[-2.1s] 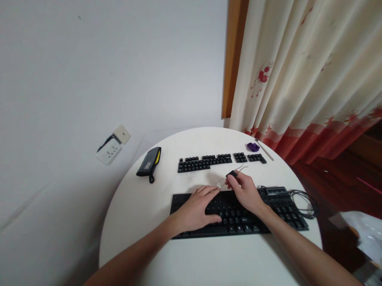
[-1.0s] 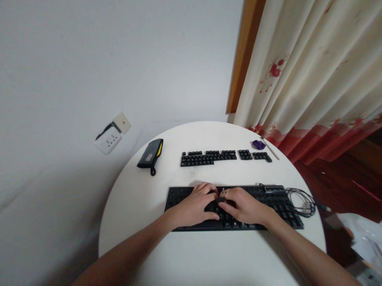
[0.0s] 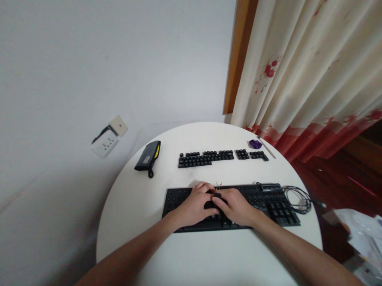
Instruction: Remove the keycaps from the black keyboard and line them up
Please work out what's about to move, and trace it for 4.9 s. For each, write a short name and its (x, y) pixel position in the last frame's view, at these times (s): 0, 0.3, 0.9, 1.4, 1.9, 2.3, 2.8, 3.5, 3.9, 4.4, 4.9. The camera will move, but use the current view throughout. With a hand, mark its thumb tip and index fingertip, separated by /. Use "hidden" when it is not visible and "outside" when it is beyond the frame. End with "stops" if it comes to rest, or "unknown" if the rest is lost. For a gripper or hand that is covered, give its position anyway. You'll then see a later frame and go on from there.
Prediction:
wire keycap puller with black handle: (217, 195) (217, 192) (225, 183) (226, 181) (226, 181) (226, 180) (229, 178) (229, 179) (228, 179) (231, 176) (224, 192)
black keycap: hidden hidden (214, 193) (217, 191) (218, 192) (218, 195) (216, 166) (212, 162) stops
left hand: (219, 214)/(217, 207) (219, 213)/(218, 207) (218, 197)/(218, 192) (216, 196)/(220, 190) (216, 198)/(220, 194) (219, 200)/(222, 196) (218, 169)/(218, 166) (215, 166)/(211, 157) (213, 165)/(211, 155) (210, 177)/(213, 174) (214, 195)/(217, 199)
right hand: (213, 199)/(214, 206) (214, 195)/(213, 202) (221, 183)/(219, 193) (221, 182)/(220, 190) (222, 182)/(221, 191) (222, 182)/(221, 192) (224, 179)/(221, 189) (224, 180)/(221, 191) (223, 181)/(220, 191) (228, 177)/(227, 188) (222, 195)/(229, 207)

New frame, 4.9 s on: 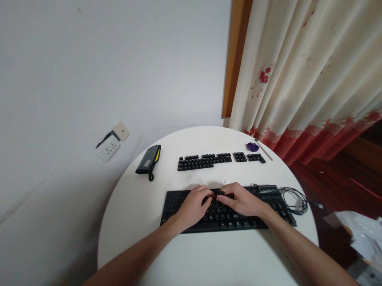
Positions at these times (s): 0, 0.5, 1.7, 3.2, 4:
wire keycap puller with black handle: (221, 193) (221, 198) (222, 184) (238, 170) (237, 171)
black keycap: hidden hidden (216, 194) (216, 166) (215, 164)
left hand: (212, 197)/(215, 200) (216, 210)/(217, 210) (215, 201)/(218, 195) (219, 169)/(218, 159) (215, 167)/(214, 155)
right hand: (219, 197)/(226, 208) (219, 201)/(222, 210) (218, 186)/(220, 195) (233, 170)/(228, 181) (232, 170)/(227, 181)

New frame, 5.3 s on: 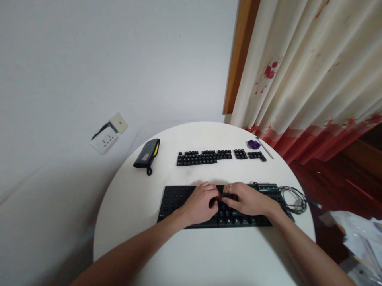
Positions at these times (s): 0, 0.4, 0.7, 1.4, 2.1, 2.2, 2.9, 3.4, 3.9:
wire keycap puller with black handle: (226, 195) (222, 189) (223, 186) (226, 178) (224, 179) (224, 179) (225, 179) (237, 169) (241, 168)
black keycap: hidden hidden hidden (218, 190) (218, 192) (218, 192) (220, 193) (219, 162) (221, 162)
left hand: (216, 202)/(220, 203) (225, 212)/(222, 202) (224, 206)/(222, 200) (218, 193)/(222, 186) (219, 196)/(221, 190) (218, 195)/(221, 190) (220, 196)/(223, 191) (220, 166)/(220, 162) (224, 165)/(220, 157)
right hand: (225, 201)/(228, 205) (220, 194)/(223, 203) (220, 189)/(223, 198) (221, 179)/(223, 188) (220, 182)/(223, 191) (220, 182)/(222, 191) (220, 181)/(223, 191) (232, 169)/(228, 180) (237, 167)/(230, 176)

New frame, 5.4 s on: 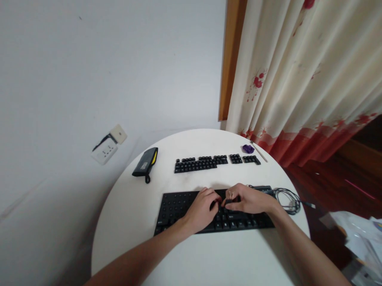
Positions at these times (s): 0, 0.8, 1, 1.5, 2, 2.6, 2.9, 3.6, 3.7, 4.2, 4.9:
wire keycap puller with black handle: (229, 200) (223, 191) (223, 185) (223, 183) (221, 184) (222, 182) (239, 168) (248, 163) (248, 163) (248, 163) (245, 164)
black keycap: hidden hidden (218, 197) (219, 197) (218, 199) (219, 200) (216, 177) (219, 167) stops
left hand: (217, 202)/(222, 205) (224, 211)/(223, 206) (219, 203)/(220, 199) (219, 201)/(222, 197) (219, 203)/(221, 198) (220, 202)/(221, 198) (218, 181)/(218, 177) (221, 170)/(219, 162) (221, 169)/(219, 161) (219, 168)/(218, 158) (241, 216)/(245, 210)
right hand: (226, 209)/(232, 212) (220, 194)/(222, 203) (219, 188)/(221, 196) (218, 185)/(220, 193) (217, 187)/(220, 195) (218, 185)/(221, 194) (234, 168)/(231, 178) (245, 160)/(239, 170) (245, 160)/(239, 171) (245, 160)/(239, 171) (240, 163)/(236, 172)

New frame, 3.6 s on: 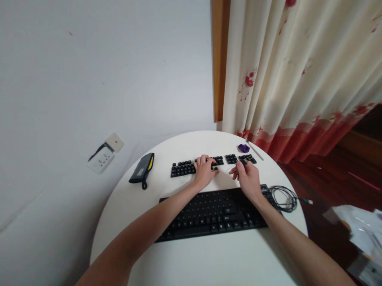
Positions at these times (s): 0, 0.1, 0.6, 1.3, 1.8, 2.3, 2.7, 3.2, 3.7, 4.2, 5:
wire keycap puller with black handle: (241, 163) (241, 163) (241, 163) (238, 164) (240, 163) (240, 163) (240, 163) (240, 162) (240, 163) (242, 161) (251, 157)
black keycap: hidden hidden hidden hidden hidden hidden (233, 198) (224, 198) (218, 193) (218, 193) (220, 166)
left hand: (218, 171)/(215, 163) (217, 171)/(215, 162) (215, 170)/(213, 159) (237, 217)/(241, 210) (241, 215)/(237, 210) (239, 211)/(236, 208) (236, 203)/(236, 199) (225, 210)/(229, 210) (219, 198)/(226, 199) (219, 195)/(220, 192) (223, 169)/(222, 167)
right hand: (238, 160)/(233, 171) (238, 160)/(233, 171) (237, 161)/(233, 172) (233, 164)/(231, 172) (234, 161)/(233, 170) (234, 162)/(233, 171) (234, 162)/(233, 171) (235, 161)/(233, 170) (234, 161)/(233, 171) (236, 160)/(235, 169) (246, 155)/(242, 163)

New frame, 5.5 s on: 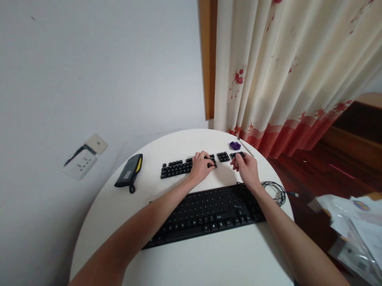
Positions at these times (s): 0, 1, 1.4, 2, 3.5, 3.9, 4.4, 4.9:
wire keycap puller with black handle: (242, 155) (250, 152) (262, 152) (287, 179) (253, 186) (264, 188) (274, 183) (277, 186)
black keycap: hidden hidden hidden hidden (248, 198) (257, 201) (247, 174) (235, 160)
left hand: (215, 167)/(214, 166) (192, 175)/(194, 171) (214, 233)/(219, 209) (208, 230)/(216, 207) (247, 204)/(248, 201) (253, 206)/(258, 203) (248, 177)/(250, 175) (237, 164)/(236, 159)
right hand: (237, 153)/(233, 162) (246, 150)/(239, 159) (258, 147)/(252, 155) (279, 178)/(276, 184) (250, 188)/(250, 196) (259, 189)/(257, 196) (269, 182)/(264, 190) (273, 185)/(266, 191)

